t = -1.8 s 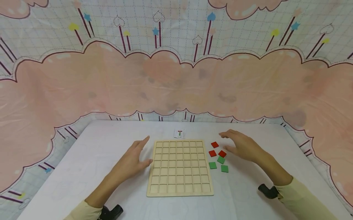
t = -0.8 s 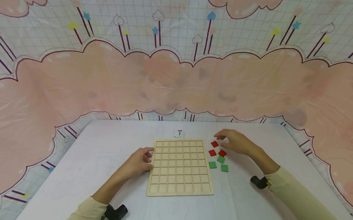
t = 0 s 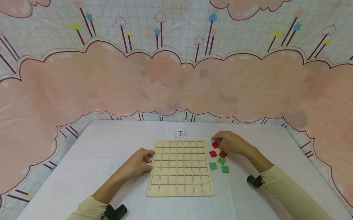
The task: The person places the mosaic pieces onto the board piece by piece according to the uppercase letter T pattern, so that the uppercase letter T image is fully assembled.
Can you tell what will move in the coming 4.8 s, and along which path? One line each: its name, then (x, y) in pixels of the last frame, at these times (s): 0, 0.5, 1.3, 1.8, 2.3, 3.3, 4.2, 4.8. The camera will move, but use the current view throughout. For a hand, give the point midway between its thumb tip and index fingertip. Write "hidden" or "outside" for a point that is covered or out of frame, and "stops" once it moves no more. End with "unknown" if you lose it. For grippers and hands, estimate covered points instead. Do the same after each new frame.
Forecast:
red square mosaic tile: (215, 145) (216, 144) (216, 144) (215, 144) (215, 144) (215, 142) (207, 141) (200, 141)
right hand: (212, 143) (213, 143) (211, 146) (210, 146) (211, 146) (211, 145) (203, 143) (196, 142)

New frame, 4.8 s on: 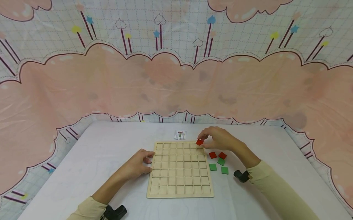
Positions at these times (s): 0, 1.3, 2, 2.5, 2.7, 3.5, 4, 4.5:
red square mosaic tile: (200, 142) (188, 143) (183, 144) (180, 146) (178, 147) (173, 151) stops
right hand: (196, 144) (184, 144) (179, 146) (176, 148) (174, 149) (169, 152) (170, 150) (180, 148)

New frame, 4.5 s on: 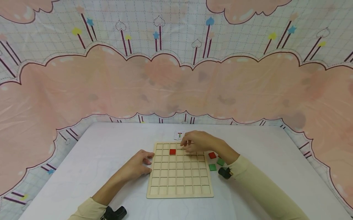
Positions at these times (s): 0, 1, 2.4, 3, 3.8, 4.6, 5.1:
right hand: (180, 149) (198, 151) (209, 156) stops

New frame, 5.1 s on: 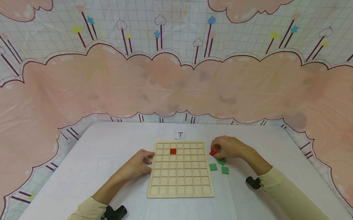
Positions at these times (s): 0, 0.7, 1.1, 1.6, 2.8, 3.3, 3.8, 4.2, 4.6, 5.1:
red square mosaic tile: (213, 153) (213, 153) (213, 152) (210, 149) (199, 147) (194, 147) (189, 148) (187, 148) (186, 148) (183, 150)
right hand: (209, 155) (210, 154) (209, 154) (206, 152) (195, 149) (190, 149) (185, 149) (183, 150) (182, 150) (179, 151)

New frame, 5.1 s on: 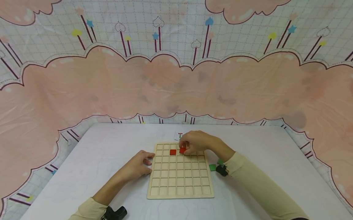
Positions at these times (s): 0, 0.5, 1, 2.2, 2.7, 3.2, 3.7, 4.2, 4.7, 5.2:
right hand: (178, 151) (177, 152) (176, 152) (195, 151) (207, 152) (215, 155) stops

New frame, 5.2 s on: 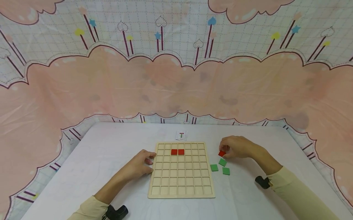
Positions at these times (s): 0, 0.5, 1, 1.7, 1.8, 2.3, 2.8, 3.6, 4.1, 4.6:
red square mosaic tile: (222, 153) (219, 151) (214, 149) (204, 147) (203, 148) (197, 148) (193, 148) (189, 150) stops
right hand: (218, 155) (216, 153) (210, 152) (200, 150) (199, 149) (193, 149) (188, 150) stops

